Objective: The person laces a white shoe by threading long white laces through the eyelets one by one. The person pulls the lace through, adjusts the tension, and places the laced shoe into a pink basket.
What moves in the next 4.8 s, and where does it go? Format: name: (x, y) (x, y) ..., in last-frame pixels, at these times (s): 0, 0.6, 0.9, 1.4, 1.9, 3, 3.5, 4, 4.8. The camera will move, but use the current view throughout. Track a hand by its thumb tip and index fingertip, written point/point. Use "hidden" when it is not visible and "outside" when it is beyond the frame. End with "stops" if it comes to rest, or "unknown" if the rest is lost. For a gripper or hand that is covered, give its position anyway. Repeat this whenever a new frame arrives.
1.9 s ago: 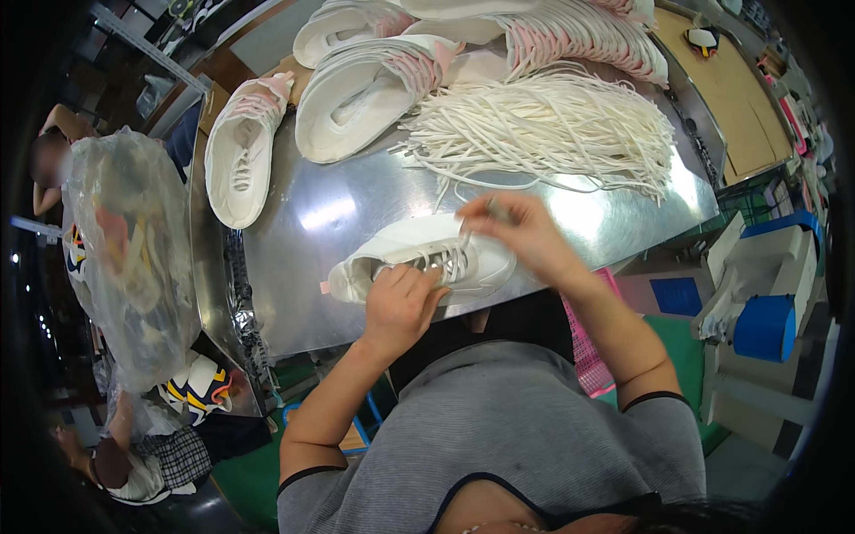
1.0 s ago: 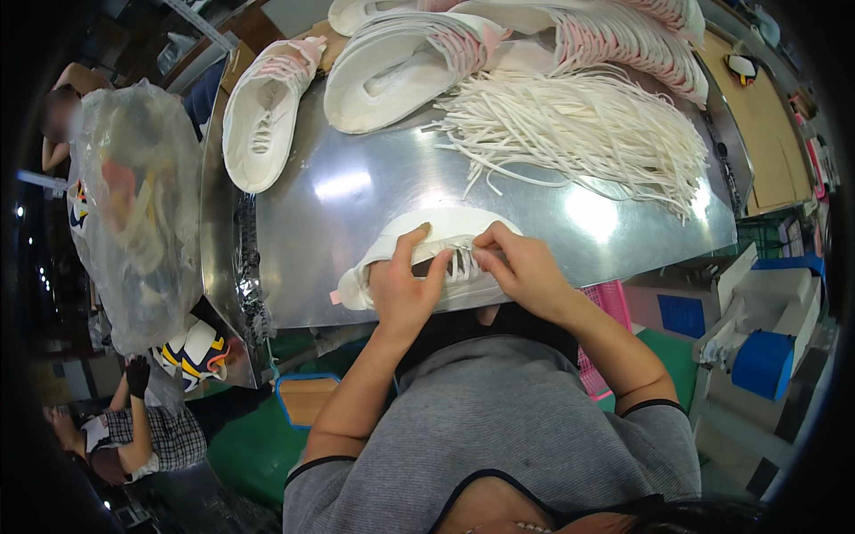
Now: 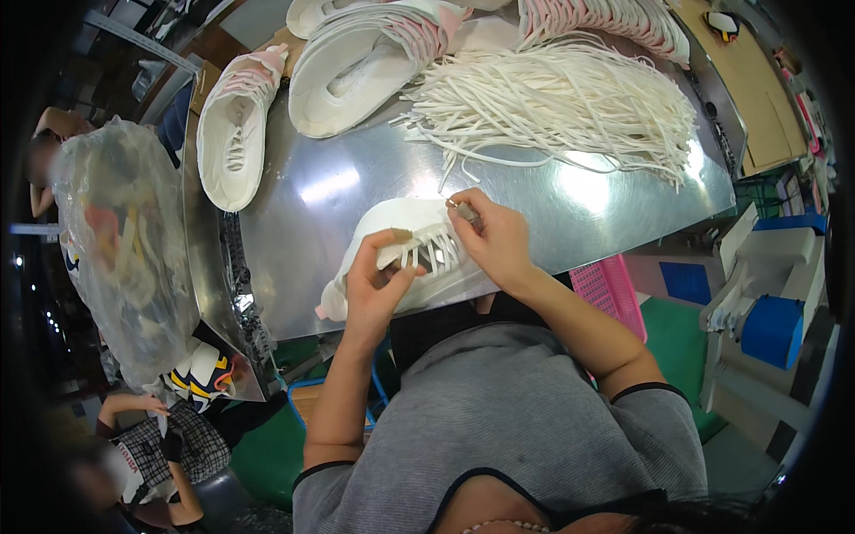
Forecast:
white shoe upper with pink heel: (407, 256) (428, 249) (421, 244) (413, 245) (413, 238) (422, 237) (425, 236) (427, 258) (439, 254)
white shoelace: (430, 252) (428, 264) (438, 248) (431, 242) (428, 230) (439, 235) (440, 235) (452, 253) (448, 254)
small metal lacing hook: (466, 212) (446, 346) (501, 261) (460, 264) (449, 252) (465, 264) (460, 268) (492, 219) (472, 224)
left hand: (409, 266)/(398, 232) (406, 232)/(394, 208) (412, 275)/(389, 237) (406, 283)/(400, 265) (415, 274)/(404, 257) (431, 271)/(422, 254) (431, 273)/(425, 255) (429, 288)/(436, 273) (415, 278)/(429, 271)
right hand: (449, 222)/(449, 208) (433, 334)/(422, 333) (467, 278)/(459, 273) (438, 271)/(445, 269) (424, 256)/(432, 252) (460, 274)/(460, 263) (461, 268)/(466, 267) (477, 232)/(480, 222) (468, 236)/(473, 224)

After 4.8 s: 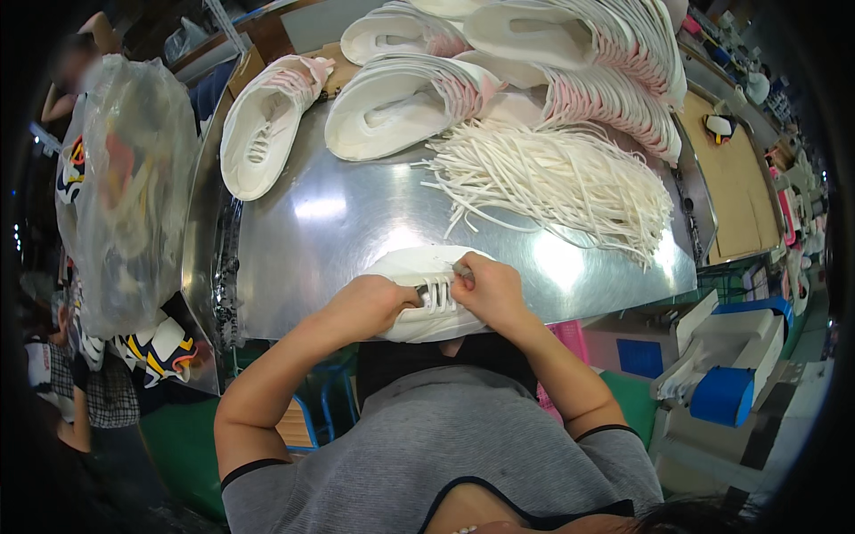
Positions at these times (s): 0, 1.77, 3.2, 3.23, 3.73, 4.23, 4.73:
white shoe upper with pink heel: (430, 291) (390, 302) (258, 124) stops
white shoe upper with pink heel: (387, 113) (387, 113) (342, 145) (337, 145) (344, 212) (401, 208) (401, 254)
white shoelace: (437, 292) (403, 276) (257, 134) stops
white shoelace: hidden hidden hidden hidden (483, 153) (521, 338) (498, 339)
small metal lacing hook: (462, 271) (434, 301) (544, 211) (537, 197) (492, 146) (566, 261) (532, 265)
stack of white and pink shoe uppers: (414, 99) (414, 99) (366, 123) (361, 123) stops
left hand: (403, 308)/(417, 305) (380, 302)/(378, 271) (382, 111)/(398, 75) (378, 121)/(394, 86) (407, 212)/(383, 173) (387, 216)/(395, 180) (350, 225)/(349, 220)
right hand: (457, 280)/(463, 272) (421, 319)/(422, 309) (525, 210)/(527, 200) (522, 196)/(524, 185) (476, 146)/(485, 146) (550, 269)/(538, 261) (418, 280)/(423, 272)

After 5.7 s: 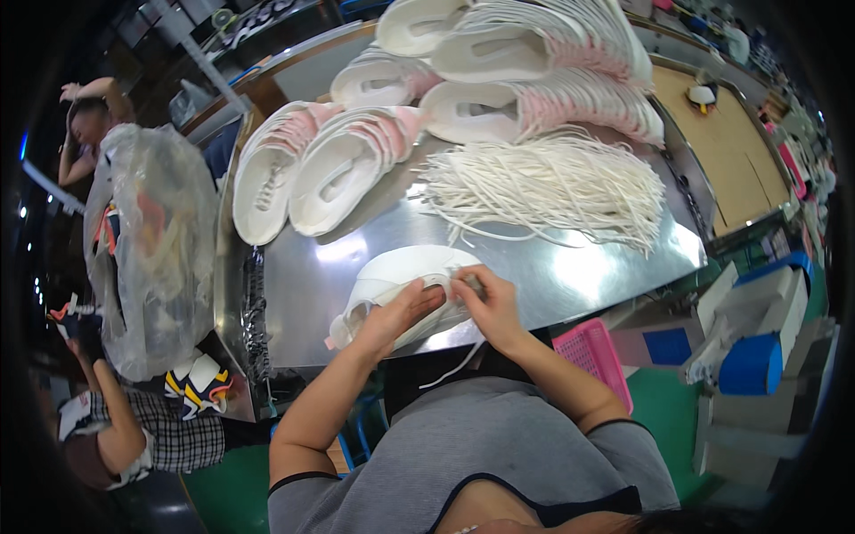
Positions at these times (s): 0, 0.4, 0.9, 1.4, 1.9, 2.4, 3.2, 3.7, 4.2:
white shoe upper with pink heel: (405, 294) (406, 292) (402, 293) (397, 306) (393, 306) (387, 300) (388, 286) stops
white shoelace: (468, 350) (453, 318) (451, 308) (445, 319) (431, 324) (426, 314) (479, 317) (402, 257) (451, 264)
small metal lacing hook: (472, 283) (461, 290) (468, 279) (476, 268) (483, 257) (471, 252) (497, 322) (409, 260) hidden
left hand: (419, 282)/(436, 284) (423, 291)/(432, 281) (425, 294)/(427, 285) (426, 304)/(423, 287) (408, 321)/(412, 313) (416, 341)/(411, 320) (395, 310)/(392, 291) (407, 291)/(397, 281) (404, 277)/(394, 288)
right hand: (453, 284)/(453, 278) (441, 295)/(442, 304) (451, 300)/(452, 293) (453, 300)/(455, 294) (462, 278)/(470, 251) (445, 258)/(457, 245) (473, 332)/(476, 329) (401, 266)/(399, 254) (430, 295)/(437, 291)

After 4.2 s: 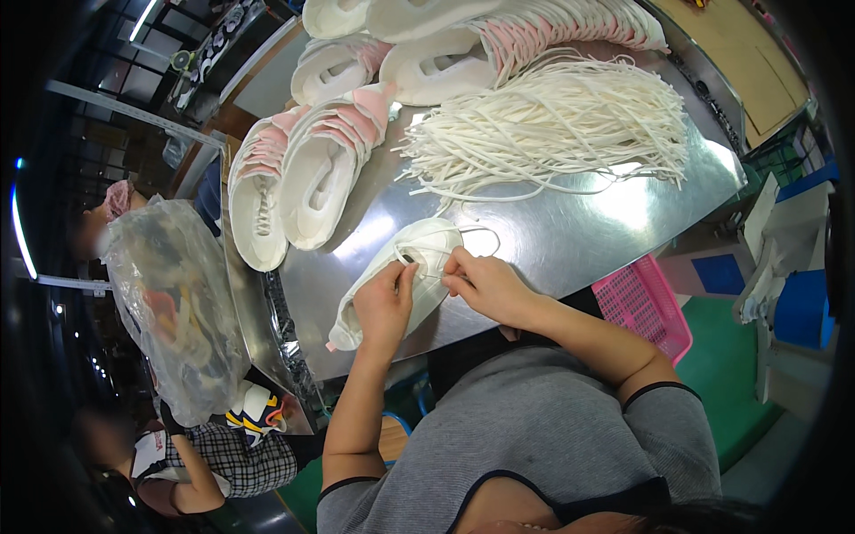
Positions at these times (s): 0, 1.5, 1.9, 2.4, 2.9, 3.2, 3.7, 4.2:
white shoe upper with pink heel: (398, 280) (413, 280) (423, 280) (417, 274) (453, 274) (446, 263) (427, 273) (435, 281)
white shoelace: (461, 240) (452, 305) (464, 307) (454, 306) (336, 304) (465, 298) (474, 283) (476, 302)
small metal lacing hook: hidden (492, 248) (498, 252) (494, 251) (536, 243) (535, 218) (485, 246) (471, 266)
left hand: (413, 266)/(407, 278) (436, 301)/(439, 302) (454, 304)/(454, 298) (420, 288)/(420, 279) (236, 322)/(237, 321) (430, 312)/(424, 303) (424, 296)/(415, 284) (454, 274)/(449, 262)
right hand: (445, 280)/(453, 272) (468, 282)/(473, 246) (467, 275)/(479, 254) (465, 269)/(479, 261) (513, 260)/(520, 250) (511, 227)/(520, 202) (463, 259)/(462, 246) (462, 281)/(466, 249)

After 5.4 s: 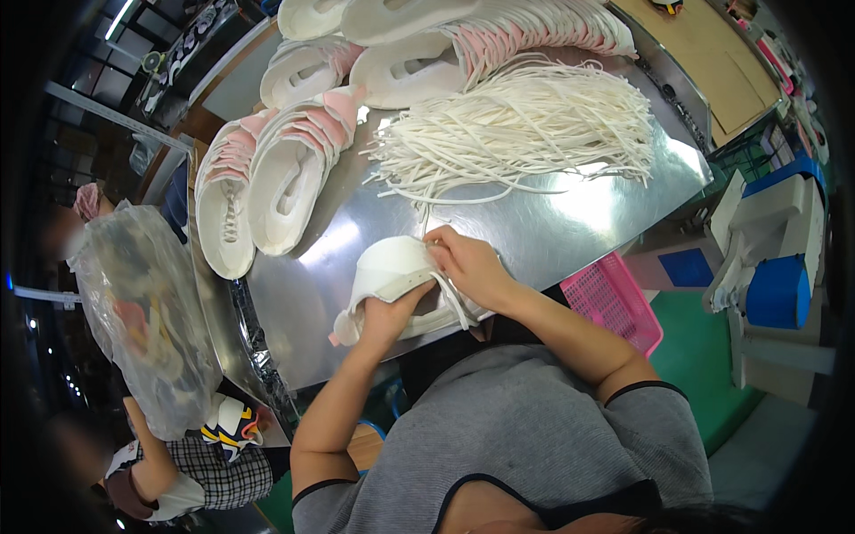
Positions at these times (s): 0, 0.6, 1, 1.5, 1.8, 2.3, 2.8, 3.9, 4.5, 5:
white shoelace: (454, 300) (442, 289) (431, 286) (423, 287) (439, 284) (434, 290) (429, 279) (433, 278) (431, 311) (433, 292)
small metal lacing hook: (436, 244) (438, 225) (455, 303) (460, 279) (464, 264) (458, 303) (450, 276) (448, 295) (455, 259) (462, 214)
left hand: (428, 283)/(417, 265) (416, 318)/(409, 321) (418, 308)/(402, 298) (421, 309)/(408, 296) (421, 310)/(407, 294) (417, 306)/(409, 291) (416, 302)/(411, 287) (429, 308)/(421, 293) (426, 330)/(424, 326) (435, 338)/(428, 333)
right hand: (432, 250)/(429, 240) (434, 231)/(433, 220) (454, 310)/(449, 297) (426, 290)/(416, 299) (461, 241)/(421, 267) (445, 320)/(428, 328) (425, 286)/(420, 278) (447, 299)/(452, 294) (434, 305)/(425, 295) (434, 230)/(424, 218)

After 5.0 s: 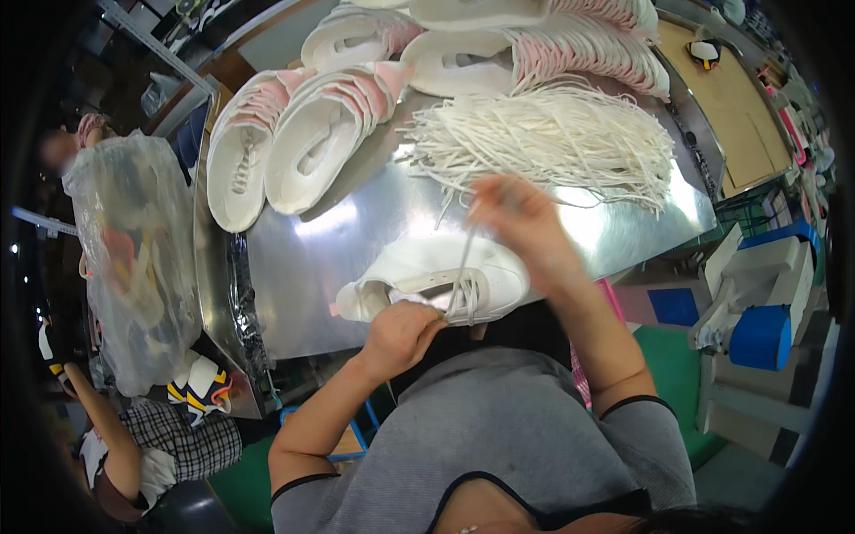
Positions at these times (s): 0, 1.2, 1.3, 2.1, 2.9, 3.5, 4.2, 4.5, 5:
white shoe upper with pink heel: (434, 279) (427, 278) (425, 278) (437, 266) (414, 202) (434, 235) (436, 235) (437, 242) (436, 244)
white shoelace: (464, 274) hidden hidden (457, 270) (455, 226) (469, 269) (470, 270) (458, 241) (474, 243)
small metal lacing hook: (508, 203) hidden hidden (494, 298) (497, 251) (485, 320) (495, 336) (492, 245) (498, 249)
left hand: (441, 325)/(437, 318) (423, 294)/(413, 260) (422, 294)/(412, 260) (443, 310)/(433, 281) (430, 259)/(434, 248) (445, 267)/(447, 245) (447, 265)/(452, 239) (447, 269)/(446, 253) (462, 273)/(444, 262)
right hand: (478, 212)/(468, 199) (432, 292)/(438, 279) (428, 290)/(434, 277) (484, 292)/(491, 290) (463, 263)/(448, 271) (460, 334)/(466, 342) (473, 343)/(466, 349) (470, 248)/(469, 236) (484, 250)/(494, 226)

